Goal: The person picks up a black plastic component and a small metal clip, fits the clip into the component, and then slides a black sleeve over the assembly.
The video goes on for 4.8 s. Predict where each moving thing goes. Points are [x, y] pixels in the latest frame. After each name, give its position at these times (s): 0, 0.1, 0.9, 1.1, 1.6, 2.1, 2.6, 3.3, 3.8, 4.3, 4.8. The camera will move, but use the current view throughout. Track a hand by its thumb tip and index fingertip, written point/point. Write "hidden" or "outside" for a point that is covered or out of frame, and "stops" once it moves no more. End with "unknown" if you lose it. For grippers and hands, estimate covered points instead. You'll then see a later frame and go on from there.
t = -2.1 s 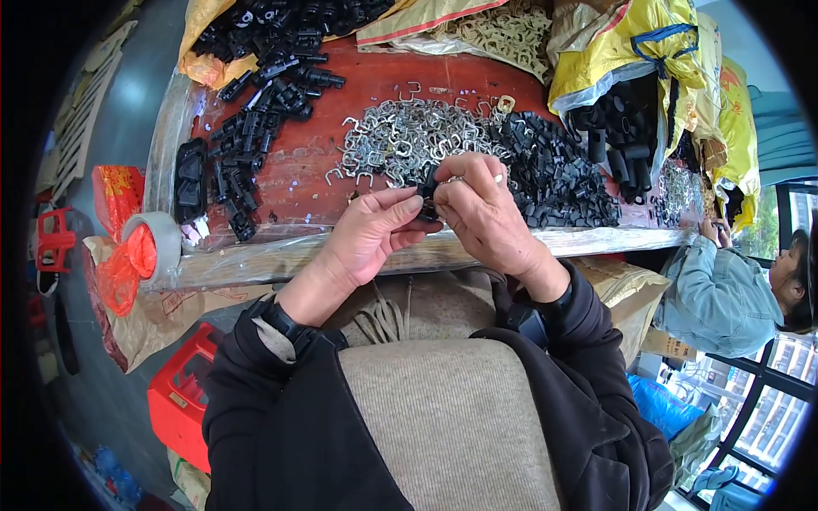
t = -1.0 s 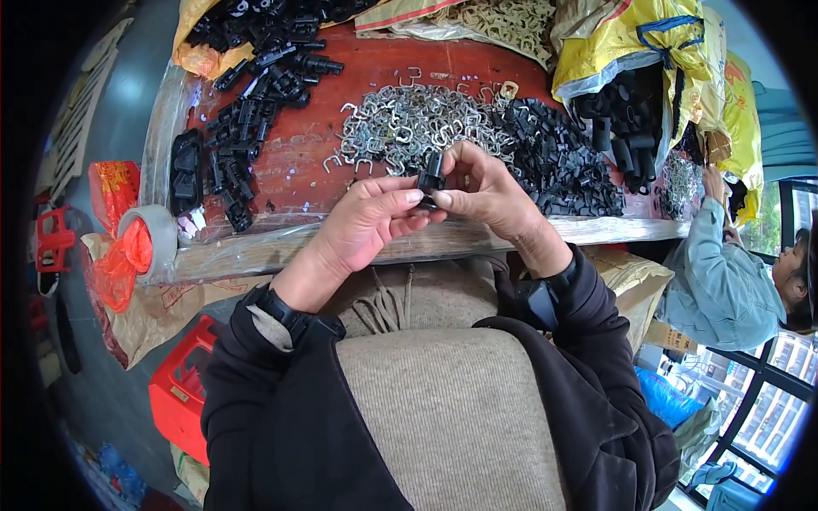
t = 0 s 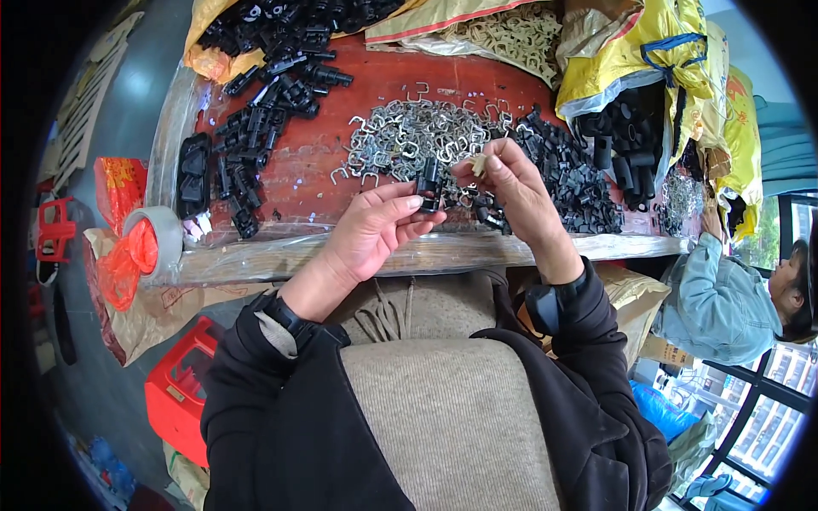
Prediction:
black plastic component: [429, 184] [430, 185] [436, 192] [429, 201] [427, 193] [427, 192] [428, 190] [427, 188] [430, 208] [441, 202] [434, 203]
beige plastic clip: [478, 164] [466, 177] [431, 201] [427, 208] [427, 200] [427, 199] [427, 199] [423, 192] [428, 199] [433, 203] [436, 206]
small black plastic piece: hidden hidden hidden hidden hidden hidden [499, 138] [438, 184] [437, 205] [442, 201] [436, 202]
right hand: [488, 158]/[481, 165] [476, 167]/[469, 172] [439, 195]/[440, 170] [479, 157]/[478, 139] [532, 106]/[540, 101] [526, 119]/[533, 111] [507, 142]/[502, 124] [435, 199]/[432, 171] [431, 217]/[439, 191] [509, 100]/[518, 94] [579, 141]/[588, 133]

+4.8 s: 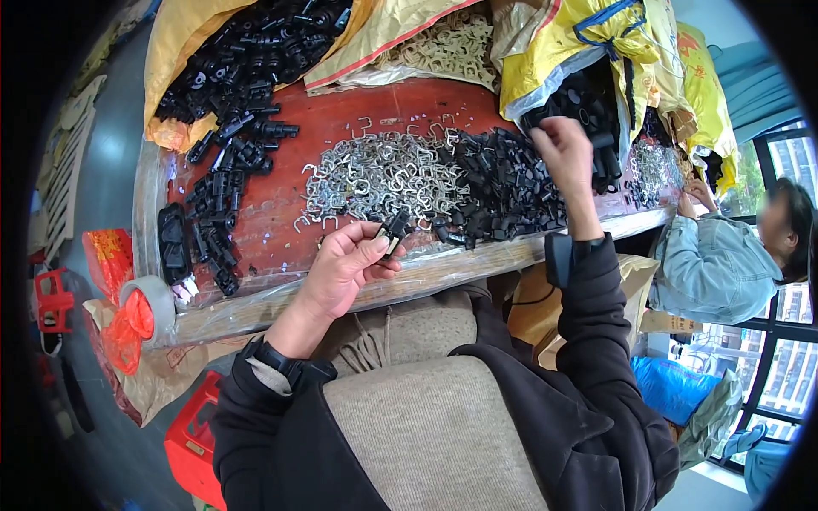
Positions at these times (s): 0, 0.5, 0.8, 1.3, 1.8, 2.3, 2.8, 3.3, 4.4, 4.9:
black plastic component: [394, 233] [404, 229] [400, 253] [383, 248] [370, 244] [384, 259] [367, 293] [372, 291] hidden hidden
beige plastic clip: [386, 239] [391, 235] [399, 249] [385, 244] hidden hidden hidden hidden hidden hidden
black plastic sleeve: hidden [524, 163] [441, 248] [421, 252] [413, 259] [421, 270] [403, 295] [406, 293] [606, 340] hidden
left hand: [381, 238]/[392, 232] [385, 233]/[393, 222] [404, 253]/[411, 238] [397, 248]/[400, 230] [382, 245]/[380, 215] [392, 260]/[378, 223] [363, 177]/[378, 170] [363, 171]/[393, 169] [242, 256]/[230, 231] [252, 255]/[244, 226]
right hand: [533, 140]/[541, 130] [517, 181]/[518, 144] [443, 277]/[421, 230] [412, 282]/[403, 237] [423, 309]/[387, 221] [442, 307]/[373, 243] [427, 328]/[363, 276] [427, 311]/[368, 269] [614, 317]/[617, 307] [415, 235]/[414, 228]

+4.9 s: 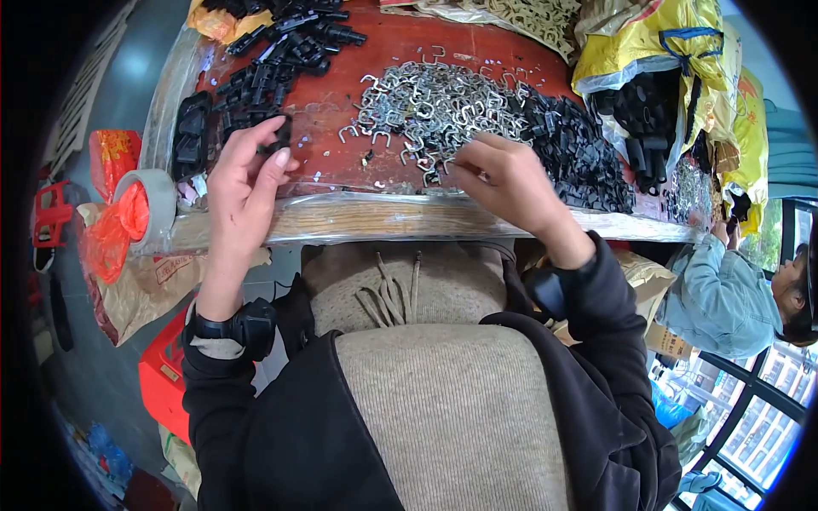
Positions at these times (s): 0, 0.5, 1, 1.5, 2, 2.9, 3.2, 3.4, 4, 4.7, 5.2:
black plastic component: [277, 135] [318, 158] [336, 145] [408, 166] [411, 171] [411, 157] [413, 156] [425, 164] [404, 142] [415, 153] [436, 169]
U-shaped metal clip: hidden hidden hidden hidden [436, 183] [438, 175] [437, 175] [443, 164] [460, 169] [451, 170] [443, 176]
left hand: [283, 155]/[280, 122] [325, 174]/[323, 141] [342, 154]/[339, 126] [415, 161]/[433, 161] [419, 173]/[429, 163] [430, 158]/[434, 155] [433, 156]/[436, 156] [426, 151]/[440, 152] [382, 142]/[402, 137] [395, 151]/[412, 147] [419, 168]/[437, 165]
right hand: [469, 172]/[469, 165] [437, 160]/[443, 155] [449, 151]/[453, 148] [447, 172]/[449, 162] [443, 191]/[444, 176] [445, 180]/[449, 170] [446, 177]/[450, 170] [449, 173]/[454, 168] [476, 177]/[475, 169] [465, 180]/[466, 173] [446, 186]/[448, 178]

